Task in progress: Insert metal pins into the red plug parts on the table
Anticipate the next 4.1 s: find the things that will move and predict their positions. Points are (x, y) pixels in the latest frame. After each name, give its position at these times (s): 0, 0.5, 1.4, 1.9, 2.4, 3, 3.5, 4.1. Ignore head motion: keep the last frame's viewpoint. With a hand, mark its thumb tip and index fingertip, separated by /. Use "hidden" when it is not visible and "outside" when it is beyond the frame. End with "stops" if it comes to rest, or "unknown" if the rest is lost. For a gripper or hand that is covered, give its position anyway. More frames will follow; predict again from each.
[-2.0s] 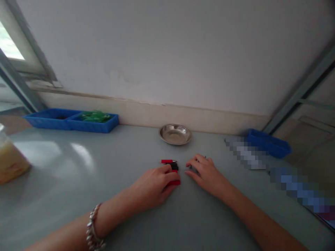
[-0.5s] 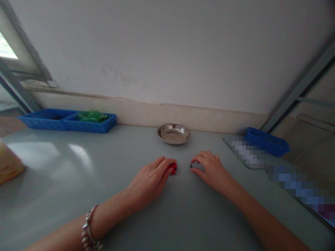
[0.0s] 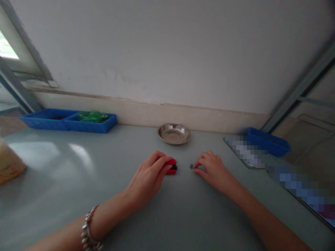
red plug barrel: (171, 162) (174, 172) (174, 173) stops
metal pin tip: (186, 169) (182, 171) (183, 173) (182, 174) (183, 172) hidden hidden (184, 174)
left hand: (168, 166)/(174, 162) (174, 175)/(179, 172) (174, 176)/(182, 172) (174, 176)/(180, 175) stops
right hand: (194, 170)/(195, 170) (182, 173)/(181, 171) (181, 176)/(179, 173) (181, 177)/(177, 177) (180, 176)/(179, 174) (179, 176)/(185, 183) (179, 174)/(184, 180) (178, 178)/(182, 176)

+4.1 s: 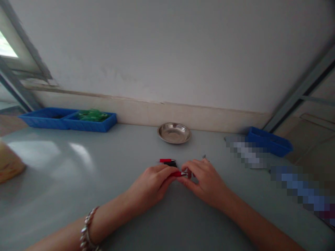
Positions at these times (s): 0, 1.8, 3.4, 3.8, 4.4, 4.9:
red plug barrel: (176, 174) (177, 177) (166, 164) (162, 156) (165, 159) (163, 158)
metal pin tip: (184, 174) (185, 176) (175, 162) (168, 155) (172, 159) (172, 157)
metal pin tip: hidden (191, 167) (191, 167) (191, 167) (193, 166) (197, 163)
left hand: (175, 177)/(180, 174) (176, 181)/(185, 175) (168, 167)/(171, 164) (163, 156)/(165, 156) (165, 159)/(167, 160) (163, 161)/(167, 161)

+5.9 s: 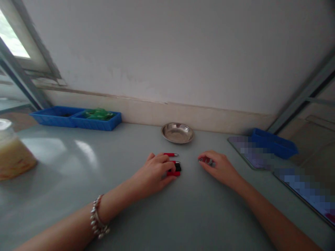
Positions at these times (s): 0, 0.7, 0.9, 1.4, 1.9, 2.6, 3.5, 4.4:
red plug barrel: (174, 174) (180, 171) stops
metal pin tip: (202, 160) (194, 169) (192, 172) (191, 172) (191, 170) (191, 170) hidden (192, 170)
right hand: (202, 162)/(198, 162) (193, 172)/(192, 170) (189, 175)/(192, 172) (189, 174)/(188, 172) (188, 174)/(188, 173) (188, 174)/(188, 169) (188, 172)/(189, 174) (187, 175)/(188, 173)

